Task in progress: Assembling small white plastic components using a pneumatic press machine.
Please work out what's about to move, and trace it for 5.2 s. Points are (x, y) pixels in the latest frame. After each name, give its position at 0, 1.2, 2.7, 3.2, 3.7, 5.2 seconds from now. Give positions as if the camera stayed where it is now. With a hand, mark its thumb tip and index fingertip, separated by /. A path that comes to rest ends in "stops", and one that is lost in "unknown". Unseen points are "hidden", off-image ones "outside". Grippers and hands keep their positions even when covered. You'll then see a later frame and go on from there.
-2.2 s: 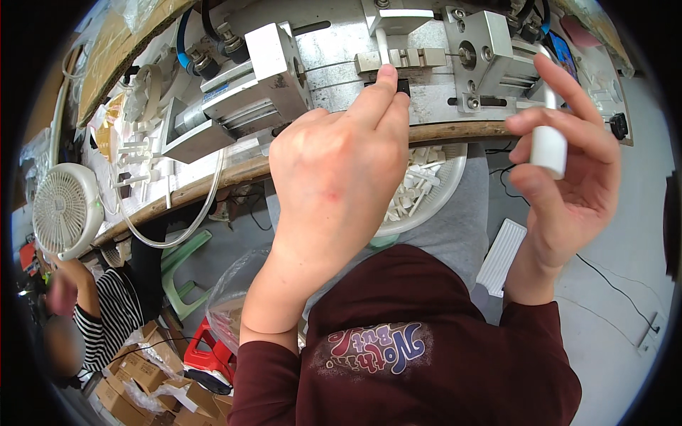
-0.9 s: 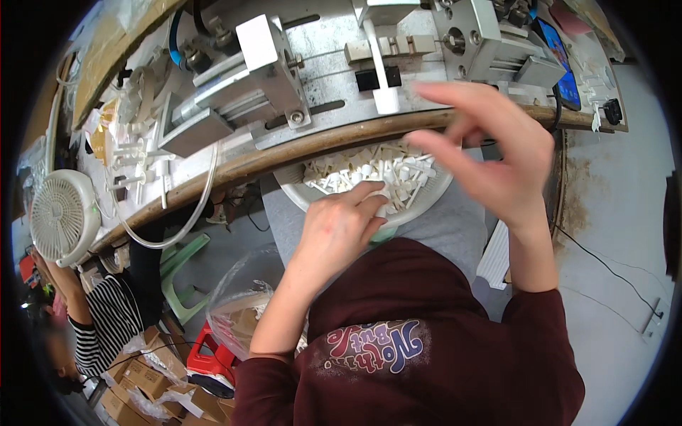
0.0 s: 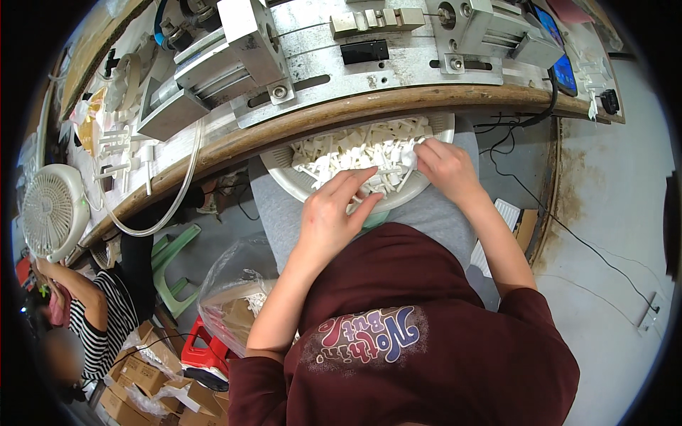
white plastic capped stem: (410, 157) (450, 147) (357, 21) hidden hidden hidden
left hand: (376, 198)/(375, 171) (375, 95)/(380, 64) (372, 89)/(370, 66) (375, 195)/(367, 165) (351, 222)/(352, 204) (350, 208)/(339, 176)
right hand: (422, 163)/(419, 152) (441, 124)/(443, 120) (401, 172)/(394, 163) (387, 206)/(381, 200) (396, 213)/(393, 200) (583, 63)/(572, 54)

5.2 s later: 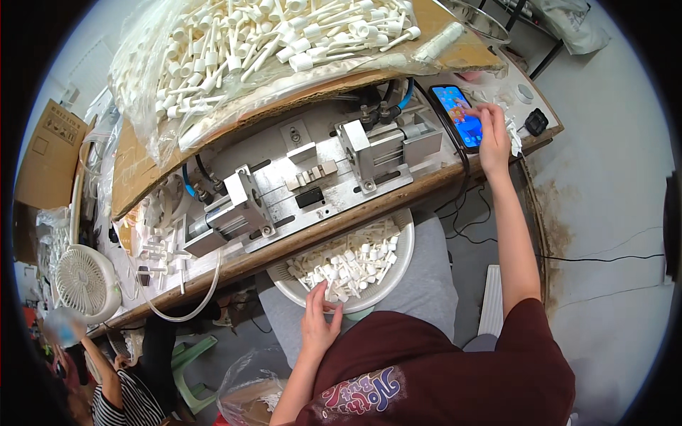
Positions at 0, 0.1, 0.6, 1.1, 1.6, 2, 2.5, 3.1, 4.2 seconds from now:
white plastic capped stem: hidden hidden hidden hidden hidden hidden hidden (265, 42) (303, 177)
white plastic capped stem: hidden hidden hidden hidden hidden hidden hidden (287, 27) (361, 189)
white plastic capped stem: hidden hidden hidden hidden hidden hidden hidden (290, 8) (379, 192)
left hand: (339, 306)/(323, 282) (337, 306)/(320, 282) (333, 306)/(315, 281) (333, 305)/(315, 281) (333, 304)/(314, 280) (335, 303)/(316, 279) (333, 302)/(312, 279) (338, 303)/(319, 281) (318, 223)/(317, 202)
right hand: (484, 114)/(475, 111) (475, 99)/(470, 97) (473, 90)/(470, 93) (470, 96)/(466, 98) (476, 91)/(468, 95) (438, 65)/(434, 58) (326, 36)/(303, 19) (284, 44)/(278, 22) (356, 211)/(364, 192)

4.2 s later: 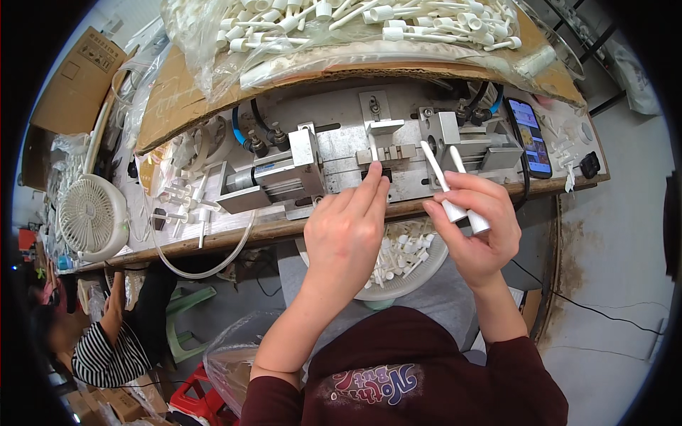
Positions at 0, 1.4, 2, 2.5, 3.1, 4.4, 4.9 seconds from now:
white plastic capped stem: (443, 185) (373, 152) (373, 151) hidden hidden hidden hidden
white plastic capped stem: (469, 197) (448, 214) (422, 193) (376, 169) (379, 176) hidden hidden
white plastic capped stem: hidden hidden hidden hidden hidden (369, 50) (380, 207)
white plastic capped stem: hidden hidden hidden hidden hidden (423, 40) (420, 212)
white plastic capped stem: hidden hidden hidden hidden hidden (454, 65) (439, 233)
left hand: (377, 205)/(384, 184) (378, 207)/(382, 187) (381, 205)/(383, 186) (392, 286)/(392, 258) (387, 297)/(386, 278) (368, 259)/(354, 217) (381, 245)/(380, 216)
right hand: (428, 206)/(449, 190) (425, 244)/(438, 186) (413, 228)/(422, 205) (391, 210)/(392, 196) (410, 106)/(411, 79) (405, 61)/(399, 36) (408, 222)/(407, 189)

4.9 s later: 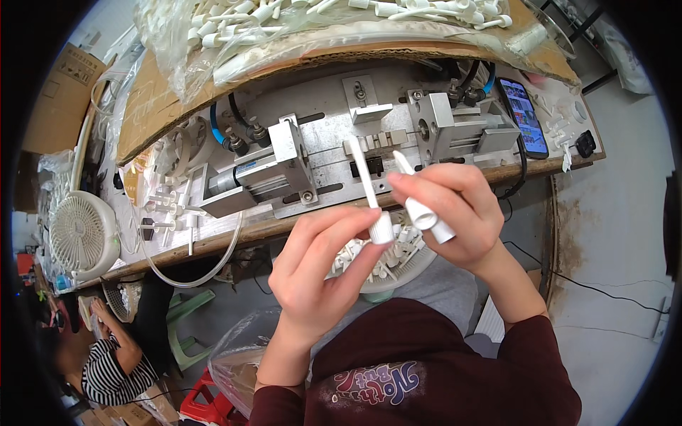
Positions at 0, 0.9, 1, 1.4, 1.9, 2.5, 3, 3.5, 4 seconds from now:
white plastic capped stem: (372, 200) (361, 138) (360, 137) (370, 164) hidden hidden hidden hidden hidden
white plastic capped stem: (416, 202) (419, 201) (421, 203) (410, 204) (360, 144) (361, 137) (361, 136) hidden hidden
white plastic capped stem: (437, 224) (452, 208) (461, 216) (441, 232) (440, 185) (405, 164) (402, 169) (359, 137) (360, 142)
left hand: (376, 240)/(373, 210) (371, 197)/(371, 175) (373, 198)/(370, 176) (397, 249)/(396, 203) (366, 199)/(369, 179) (363, 201)/(368, 175) (372, 188)/(371, 154) outside outside
right hand: (404, 213)/(400, 179) (416, 199)/(420, 185) (415, 202)/(421, 191) (411, 211)/(410, 198) (418, 196)/(432, 153) (400, 205)/(406, 176) (404, 205)/(405, 180) (388, 200)/(386, 189) (384, 204)/(387, 186)

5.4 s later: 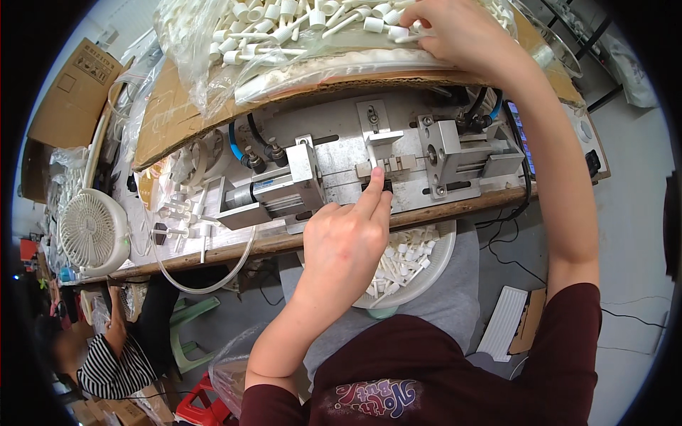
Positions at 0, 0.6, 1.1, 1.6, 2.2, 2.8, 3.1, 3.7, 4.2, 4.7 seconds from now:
white plastic capped stem: (373, 160) (377, 162) (364, 311) hidden hidden hidden hidden hidden hidden hidden
white plastic capped stem: hidden (406, 39) (395, 224) (372, 179) (372, 161) hidden hidden hidden hidden hidden
white plastic capped stem: hidden hidden (451, 188) (467, 163) (420, 192) (370, 158) (371, 160) hidden hidden hidden
white plastic capped stem: (378, 26) (378, 26) (378, 26) (378, 26) (378, 26) (383, 37) (386, 43) (382, 210) (372, 218) (376, 210)
left hand: (378, 216)/(381, 198) (388, 230)/(389, 194) (380, 268)/(380, 208) (383, 230)/(384, 207) (385, 222)/(384, 197) (380, 33)/(380, 15) (382, 47)/(389, 27) (376, 253)/(387, 220) (371, 256)/(373, 233) (380, 249)/(381, 224)
right hand: (421, 34)/(415, 22) (423, 36)/(396, 22) (420, 213)/(411, 192) (439, 181)/(449, 139) (422, 229)/(425, 205) (391, 217)/(386, 202) (395, 220)/(388, 206) (550, 161)/(552, 150) (564, 148)/(553, 144) (473, 39)/(453, 10)

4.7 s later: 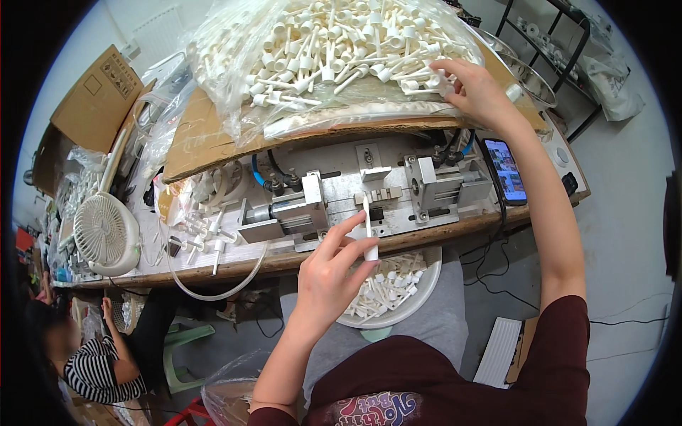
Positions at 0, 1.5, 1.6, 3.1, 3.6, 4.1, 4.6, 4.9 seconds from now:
white plastic capped stem: (369, 231) (367, 189) (368, 189) hidden hidden hidden hidden hidden
white plastic capped stem: hidden (391, 200) (392, 212) (399, 274) (367, 194) (363, 191) (370, 266) hidden
white plastic capped stem: hidden hidden hidden hidden hidden hidden (384, 82) (356, 115)
left hand: (372, 265)/(373, 242) (375, 237)/(375, 220) (374, 237)/(374, 219) (387, 330)/(392, 322) (376, 303)/(382, 285) (366, 107)/(372, 91) (391, 90)/(380, 80) (361, 141)/(363, 119)
right hand: (449, 87)/(433, 64) (411, 188)/(410, 178) (410, 200)/(409, 191) (395, 302)/(401, 283) (380, 238)/(376, 222) (381, 236)/(375, 224) (519, 181)/(515, 174) (523, 183)/(520, 180)

